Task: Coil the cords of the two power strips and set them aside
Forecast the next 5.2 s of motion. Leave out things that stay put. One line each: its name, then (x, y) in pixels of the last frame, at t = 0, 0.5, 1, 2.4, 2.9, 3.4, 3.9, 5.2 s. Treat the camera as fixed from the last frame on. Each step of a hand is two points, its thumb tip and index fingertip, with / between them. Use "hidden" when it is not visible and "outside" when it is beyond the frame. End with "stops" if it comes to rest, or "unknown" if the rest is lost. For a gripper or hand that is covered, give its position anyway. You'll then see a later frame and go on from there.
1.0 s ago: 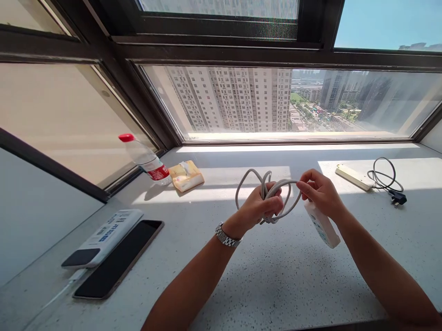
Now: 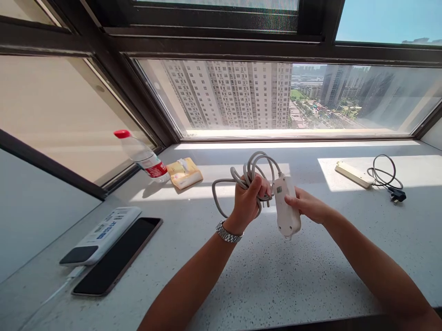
white power strip with grey cord: (287, 206) (284, 204) (294, 209) (292, 221) (289, 219) (291, 215) (292, 223) (280, 213)
left hand: (260, 175)/(259, 194) (272, 183)/(267, 197) (245, 170)/(250, 197) (270, 191)/(268, 205) (251, 171)/(258, 181) (260, 175)/(269, 202) (266, 214)/(263, 219) (291, 209)/(287, 203)
right hand: (283, 197)/(275, 196) (289, 185)/(278, 202) (296, 186)/(277, 177) (289, 199)/(279, 190) (285, 201)/(283, 189) (286, 200)/(283, 184) (288, 210)/(275, 187) (280, 191)/(281, 193)

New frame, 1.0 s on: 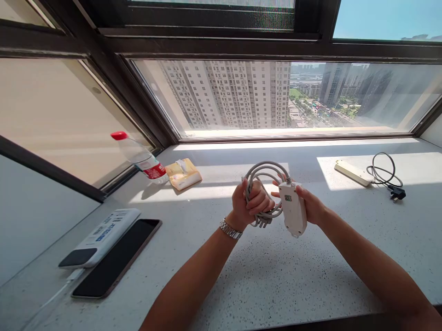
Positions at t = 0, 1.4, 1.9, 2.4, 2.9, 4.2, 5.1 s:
white power strip with grey cord: (293, 209) (291, 221) (288, 218) (290, 215) (292, 222) (280, 213) (243, 176)
left hand: (243, 170)/(249, 197) (268, 191)/(267, 205) (249, 171)/(257, 180) (258, 175)/(268, 202) (265, 214)/(262, 219) (290, 209)/(286, 203) (253, 175)/(249, 173)
right hand: (294, 185)/(275, 177) (288, 199)/(278, 189) (284, 200)/(282, 189) (285, 199)/(282, 184) (287, 210)/(274, 186) (279, 191)/(281, 192) (287, 187)/(287, 195)

